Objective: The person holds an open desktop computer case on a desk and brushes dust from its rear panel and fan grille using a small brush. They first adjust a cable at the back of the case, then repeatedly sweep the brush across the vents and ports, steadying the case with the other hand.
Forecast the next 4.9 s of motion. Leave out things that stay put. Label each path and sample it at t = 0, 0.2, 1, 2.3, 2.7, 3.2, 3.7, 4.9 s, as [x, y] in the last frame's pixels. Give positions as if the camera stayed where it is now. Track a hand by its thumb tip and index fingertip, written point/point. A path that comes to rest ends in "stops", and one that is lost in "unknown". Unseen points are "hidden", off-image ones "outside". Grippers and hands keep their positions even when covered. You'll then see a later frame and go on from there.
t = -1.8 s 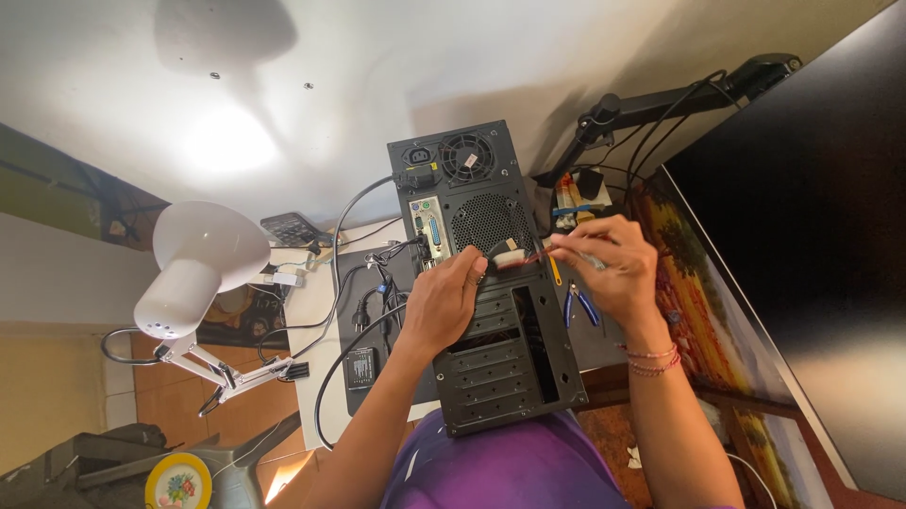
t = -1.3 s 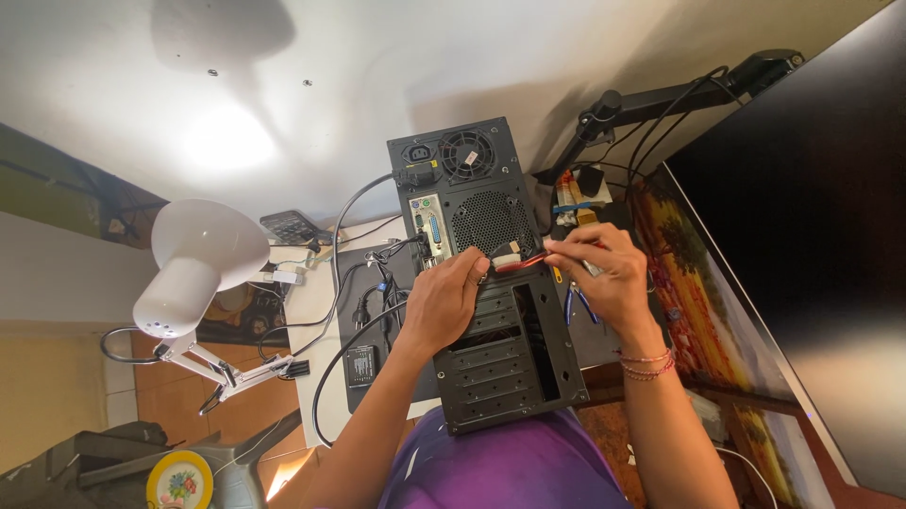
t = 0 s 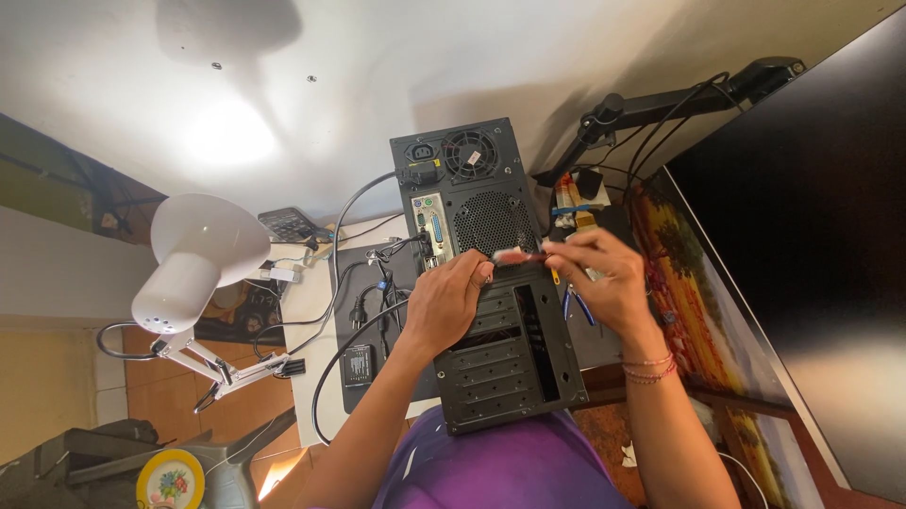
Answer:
red toothbrush with white bristles: [539, 256] [547, 252] [551, 256] [544, 228] [509, 227] [536, 253] stops
black cable with metal plug: [497, 259] [499, 258] [499, 257] [504, 255] [495, 254] [497, 240] stops
left hand: [487, 264]/[478, 276] [487, 264]/[480, 276] [485, 265]/[480, 273] [493, 270]/[485, 266] [489, 265]/[496, 247] [492, 260]/[488, 240] stops
right hand: [548, 263]/[547, 243] [553, 260]/[553, 241] [560, 263]/[561, 244] [537, 244]/[538, 244] [511, 243]/[511, 231] [548, 258]/[548, 238] [549, 259]/[552, 241] [550, 266]/[555, 248]

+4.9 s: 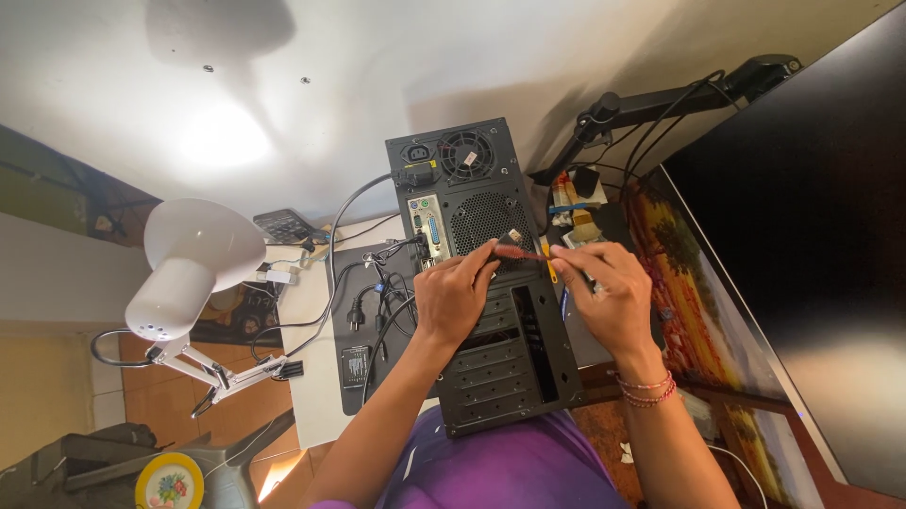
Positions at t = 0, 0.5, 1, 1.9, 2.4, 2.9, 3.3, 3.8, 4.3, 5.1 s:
red toothbrush with white bristles: [541, 257] [543, 247] [548, 243] stops
left hand: [496, 262]/[494, 239] [495, 261]/[486, 215] [494, 260]/[488, 216] [493, 258]/[493, 238] [500, 260]/[498, 239] [500, 257]/[498, 235] [498, 253]/[498, 241] [492, 251]/[495, 253] stops

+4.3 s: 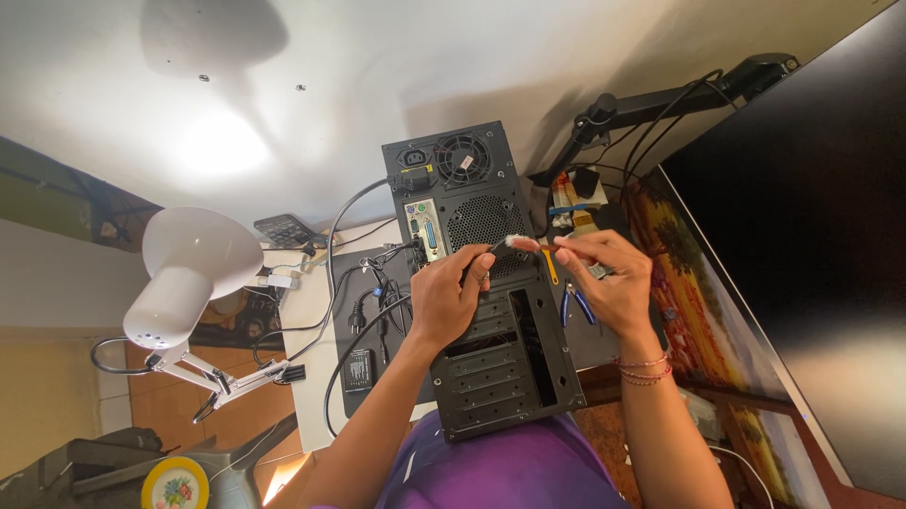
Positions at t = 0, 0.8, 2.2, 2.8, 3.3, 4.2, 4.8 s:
red toothbrush with white bristles: [549, 247] [548, 244] [537, 247] [525, 249] [528, 251] [526, 249] [538, 238]
left hand: [491, 257]/[491, 253] [492, 261]/[492, 254] [487, 262]/[500, 263] [487, 251]/[485, 245] [491, 251]/[486, 238] [482, 255]/[478, 230] [483, 260]/[478, 245]
right hand: [558, 253]/[560, 238] [554, 257]/[556, 241] [509, 257]/[505, 237] [507, 256]/[504, 235] [541, 258]/[537, 231] [535, 256]/[535, 231] [542, 252]/[545, 233]

